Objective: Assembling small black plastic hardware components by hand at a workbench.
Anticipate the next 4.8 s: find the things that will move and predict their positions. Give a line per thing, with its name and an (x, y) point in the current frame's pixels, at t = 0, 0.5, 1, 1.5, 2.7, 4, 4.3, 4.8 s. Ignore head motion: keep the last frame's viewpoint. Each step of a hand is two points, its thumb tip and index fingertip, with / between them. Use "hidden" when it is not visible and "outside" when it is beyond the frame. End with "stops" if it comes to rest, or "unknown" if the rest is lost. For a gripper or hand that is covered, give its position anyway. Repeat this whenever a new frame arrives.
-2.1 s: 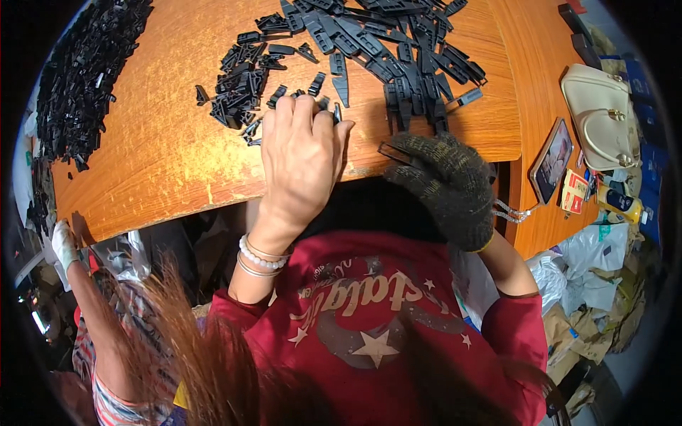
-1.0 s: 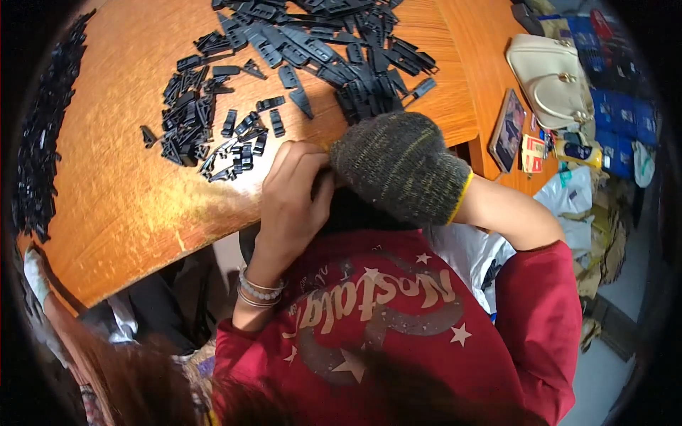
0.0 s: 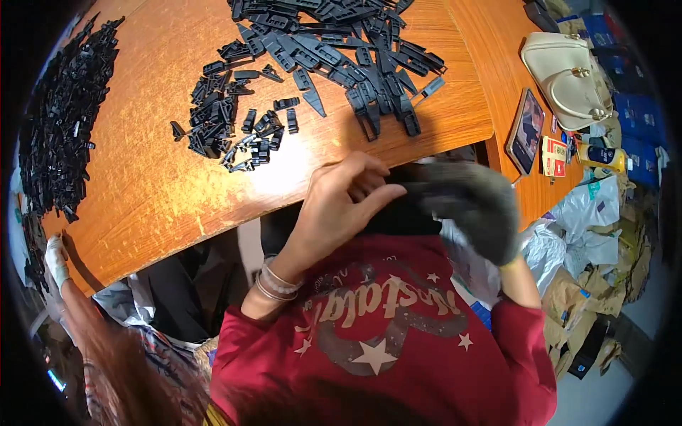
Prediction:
long black slotted plastic piece: hidden hidden hidden (376, 127) (379, 149) (407, 173) (415, 174) (413, 177)
small black plastic clip: hidden hidden hidden hidden (355, 153) (376, 181) hidden hidden
left hand: (388, 185)/(375, 174) (322, 104)/(295, 102) (335, 147)/(328, 149) (287, 87)/(265, 92) (349, 159)/(353, 145) (363, 185)/(368, 163) (379, 174)/(379, 162) (391, 178)/(385, 174)
right hand: (442, 201)/(440, 169) (540, 237)/(547, 232) (362, 140)/(329, 105) (391, 138)/(379, 90) (392, 167)/(383, 138) (418, 190)/(407, 155) (428, 183)/(416, 157) (422, 196)/(416, 164)

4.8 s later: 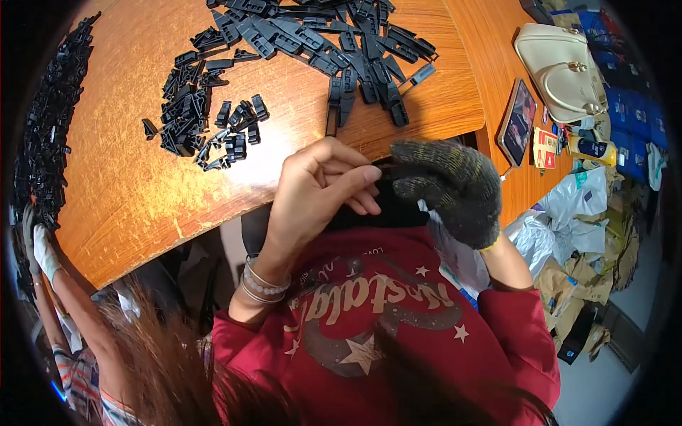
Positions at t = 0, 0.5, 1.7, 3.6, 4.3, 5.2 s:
long black slotted plastic piece: (334, 100) (334, 100) (334, 100) (375, 158) hidden hidden
small black plastic clip: (260, 108) (260, 107) (319, 133) (336, 164) hidden hidden
long black slotted plastic piece: hidden hidden hidden (345, 100) (354, 100) (391, 156)
left hand: (375, 172)/(369, 168) (260, 123)/(260, 118) (307, 140)/(308, 121) (327, 166)/(334, 144) (369, 110)/(344, 104) (282, 145)/(281, 130)
right hand: (408, 190)/(402, 156) (539, 245)/(544, 245) (370, 143)/(366, 114) (374, 171)/(365, 128) (548, 249)/(556, 239) (389, 175)/(384, 141)

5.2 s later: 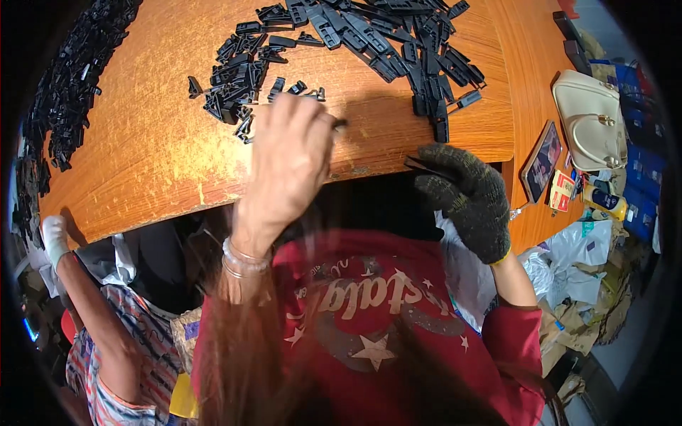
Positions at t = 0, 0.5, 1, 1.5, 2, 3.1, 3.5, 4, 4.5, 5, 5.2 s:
long black slotted plastic piece: (428, 168) (393, 148) (395, 149) (396, 151) (419, 173) hidden hidden hidden hidden hidden hidden
small black plastic clip: (339, 124) (373, 144) (366, 149) (359, 153) hidden hidden hidden hidden hidden hidden hidden
long black slotted plastic piece: hidden hidden hidden hidden hidden (396, 119) (422, 112) (400, 133) (389, 142) (378, 144) (384, 147)
small black plastic clip: hidden (312, 95) (312, 95) (312, 95) (312, 95) (312, 95) (332, 108) (357, 125) (363, 142) stops
left hand: (327, 133)/(331, 119) (360, 154)/(365, 134) (355, 155)/(359, 143) (359, 164)/(357, 144) (408, 173)/(396, 161) (393, 151)/(382, 131) (330, 104)/(319, 99) (348, 142)/(349, 130) (351, 149)/(356, 135) (356, 152)/(355, 137) (365, 156)/(360, 141)
right hand: (423, 185)/(424, 152) (398, 164)/(391, 137) (384, 167)/(383, 153) (395, 170)/(398, 139) (419, 194)/(415, 162) (402, 162)/(387, 138) (411, 136)/(403, 118) (411, 152)/(405, 120) (402, 157)/(393, 131) (392, 167)/(384, 146) (396, 159)/(394, 142)

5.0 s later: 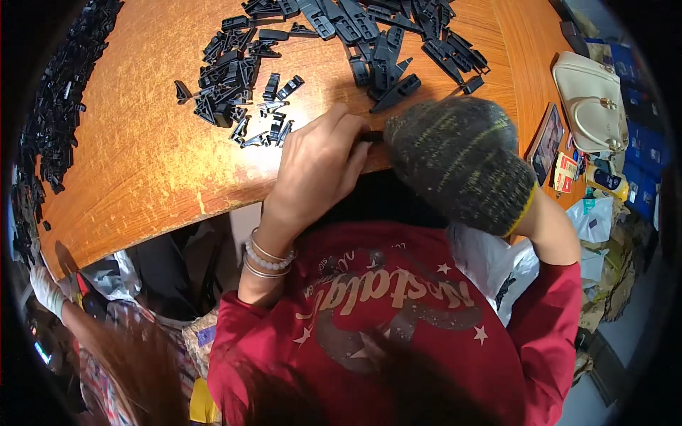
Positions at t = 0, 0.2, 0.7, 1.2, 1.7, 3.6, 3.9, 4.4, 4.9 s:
long black slotted plastic piece: (384, 136) (391, 140) (412, 149) (430, 169) hidden hidden hidden hidden hidden
small black plastic clip: (370, 136) (372, 140) (377, 151) hidden hidden hidden hidden hidden hidden
long black slotted plastic piece: hidden hidden (383, 77) (383, 77) (378, 75) (377, 138) (384, 142) (400, 151) (419, 162)
small black plastic clip: hidden hidden hidden hidden hidden (358, 140) (356, 140) (351, 141) (380, 160)
left hand: (361, 146)/(360, 130) (371, 150)/(365, 134) (375, 161)/(370, 136) (416, 169)/(404, 145) (375, 110)/(374, 102) (352, 151)/(347, 140) (355, 154)/(349, 146) (348, 148)/(345, 136) (372, 170)/(374, 148)
right hand: (400, 160)/(391, 138) (403, 151)/(399, 133) (416, 165)/(411, 133) (422, 183)/(414, 152) (554, 246)/(560, 239) (408, 154)/(386, 132) (388, 167)/(367, 150) (379, 160)/(385, 135) (429, 177)/(419, 138)

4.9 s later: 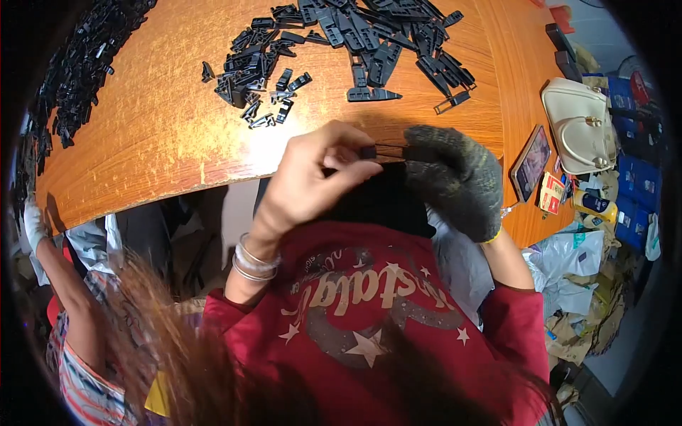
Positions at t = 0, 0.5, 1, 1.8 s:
long black slotted plastic piece: (401, 152) (440, 163) hidden hidden
long black slotted plastic piece: (454, 101) (454, 101) (451, 109) (412, 155)
left hand: (360, 159)/(363, 141) (418, 155)/(411, 157) (426, 122)/(425, 121) (300, 111)/(284, 123)
right hand: (412, 173)/(404, 136) (450, 176)/(444, 153) (534, 255)/(536, 248) (410, 178)/(409, 146)

